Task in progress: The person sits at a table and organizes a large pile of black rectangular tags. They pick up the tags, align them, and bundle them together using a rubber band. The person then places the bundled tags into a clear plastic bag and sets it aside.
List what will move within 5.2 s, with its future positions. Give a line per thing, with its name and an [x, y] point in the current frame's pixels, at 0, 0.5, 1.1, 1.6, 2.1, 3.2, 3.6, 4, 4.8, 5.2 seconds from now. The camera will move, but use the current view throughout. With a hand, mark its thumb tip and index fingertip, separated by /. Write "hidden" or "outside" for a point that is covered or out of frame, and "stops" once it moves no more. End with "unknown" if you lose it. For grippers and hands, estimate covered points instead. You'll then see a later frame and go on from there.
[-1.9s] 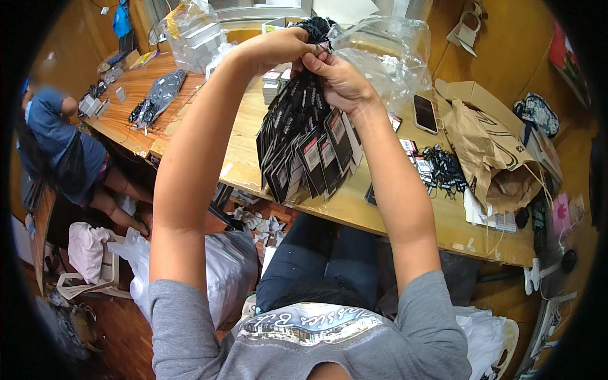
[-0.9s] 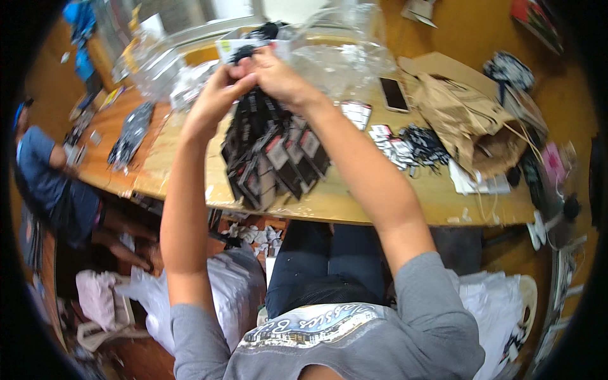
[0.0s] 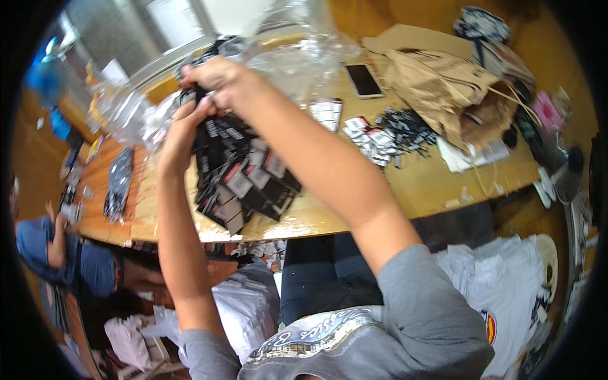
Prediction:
bundle of black hang tags with strings: [236, 163] [232, 162] [244, 165] [242, 168] [245, 168] [251, 169] [254, 171] [255, 171] [261, 169] [264, 169]
left hand: [206, 98]/[212, 108] [203, 85]/[209, 94] [208, 82]/[216, 94] [217, 89]/[225, 104] [224, 90]/[231, 104] [236, 88]/[244, 102] [245, 93]/[251, 107] [243, 91]/[249, 107] [246, 93]/[251, 107] [250, 90]/[255, 107]
right hand: [181, 70]/[182, 89] [178, 74]/[188, 91] [206, 70]/[197, 69] [233, 50]/[221, 53] [219, 85]/[223, 83] [262, 64]/[248, 60] [246, 96]/[232, 94] [240, 73]/[230, 75] [245, 74]/[248, 74] [257, 86]/[253, 81]

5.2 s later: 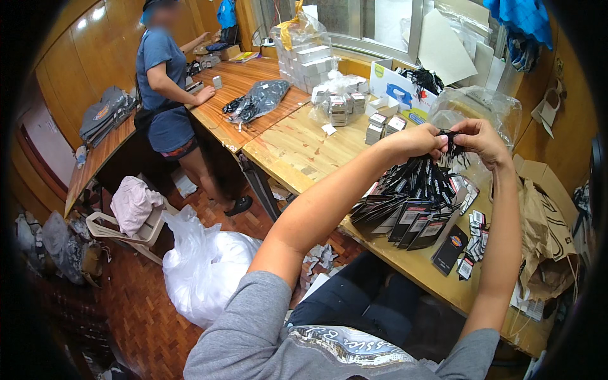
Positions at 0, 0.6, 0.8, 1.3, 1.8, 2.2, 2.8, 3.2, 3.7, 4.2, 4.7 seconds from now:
bundle of black hang tags with strings: [414, 198] [412, 195] [413, 197] [395, 150] [325, 158] [284, 142] [358, 160] [397, 187] stops
thin yellow rubber band: hidden hidden hidden hidden hidden [479, 259] [501, 241] [471, 152] [421, 118] [423, 117] [430, 128]
left hand: [449, 138]/[444, 152] [443, 132]/[440, 145] [445, 134]/[442, 147] [379, 63]/[382, 77] [296, 61]/[293, 73] [235, 48]/[243, 54] [338, 74]/[334, 68] [412, 107]/[415, 121] [413, 110]/[417, 119] [419, 107]/[420, 119] [418, 107]/[421, 119]
right hand: [455, 139]/[453, 132] [451, 133]/[449, 126] [457, 132]/[454, 123] [548, 228]/[546, 221] [506, 294]/[505, 288] [481, 263]/[483, 261] [501, 243]/[500, 244] [474, 151]/[471, 146] [430, 122]/[429, 114] [431, 115]/[437, 108] [443, 132]/[440, 129]

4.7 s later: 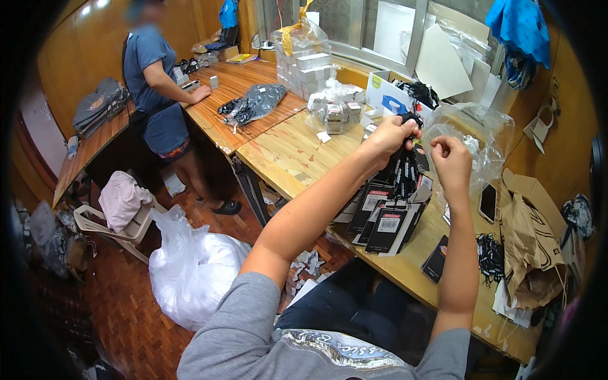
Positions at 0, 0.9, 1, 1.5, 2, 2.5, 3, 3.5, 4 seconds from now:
bundle of black hang tags with strings: [391, 195] [401, 202] [401, 201] [401, 201] [400, 200] [402, 198] [398, 193] [402, 197] [405, 199]
thin yellow rubber band: [425, 141] [424, 137] [424, 137] [423, 132] [422, 133] [420, 131] [412, 124] [422, 128] [419, 133]
right hand: [437, 146]/[435, 142] [429, 135]/[426, 129] [427, 138]/[422, 134] [427, 133]/[424, 126] [432, 139]/[428, 131] [429, 133]/[427, 127] [420, 129]/[415, 123] [423, 134]/[419, 128] [420, 137]/[418, 134]

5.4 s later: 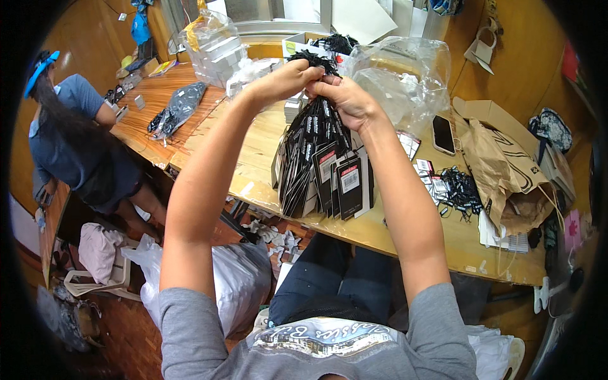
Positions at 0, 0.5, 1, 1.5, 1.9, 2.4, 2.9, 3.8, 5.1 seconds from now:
bundle of black hang tags with strings: [321, 157] [320, 164] [323, 165] [329, 156] [329, 164] [330, 157] [325, 157] [327, 158] [331, 165]
thin yellow rubber band: hidden [315, 87] [314, 98] [313, 111] [315, 100] [316, 111] [299, 99] [318, 98] hidden
left hand: [325, 71]/[319, 83] [265, 69]/[263, 74] [311, 104]/[313, 102] [298, 135]/[286, 127] [311, 96]/[301, 110] [300, 122]/[287, 127] [294, 95]/[295, 64] [309, 92]/[312, 89] [325, 110]/[326, 108]
right hand: [310, 83]/[309, 85] [307, 98]/[310, 98] [312, 113]/[313, 108] [344, 84]/[337, 84] [328, 103]/[322, 96] [349, 76]/[354, 70] [344, 76]/[356, 70] [325, 62]/[334, 43] [343, 102]/[346, 100]

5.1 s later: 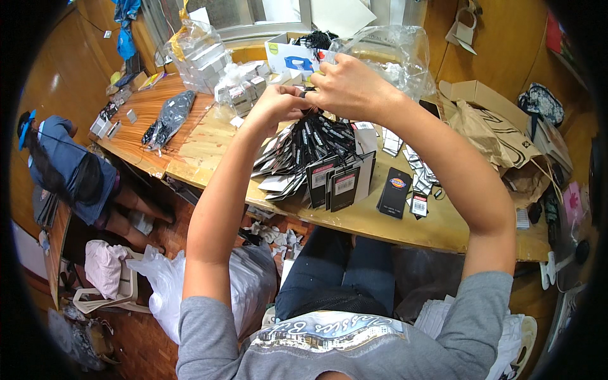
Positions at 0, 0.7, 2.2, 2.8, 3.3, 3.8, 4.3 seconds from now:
bundle of black hang tags with strings: [318, 157] [321, 150] [308, 152] [306, 153] [299, 152] stops
thin yellow rubber band: hidden [321, 94] [297, 101] [298, 100] [285, 97] [288, 98] [282, 98]
left hand: [307, 105]/[308, 103] [291, 85]/[300, 78] [278, 39]/[279, 48] [270, 44]/[274, 51] [256, 42]/[259, 51] [259, 44]/[261, 53] [260, 38]/[264, 47]
right hand: [322, 94]/[326, 92] [347, 104]/[347, 98] [301, 88]/[305, 87] [313, 82]/[310, 82] [320, 111]/[320, 105] [301, 100]/[298, 93] [318, 117]/[319, 109]

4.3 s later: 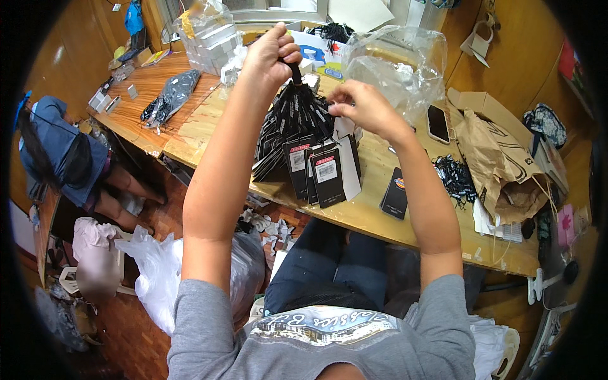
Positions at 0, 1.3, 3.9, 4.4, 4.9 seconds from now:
bundle of black hang tags with strings: [306, 142] [317, 44] hidden [513, 129] [241, 104]
left hand: [282, 21]/[285, 30] [229, 90]/[222, 50] [439, 179]/[442, 169] [493, 192]/[465, 55] [249, 147]/[190, 97]
right hand: [332, 108]/[333, 100] outside unknown

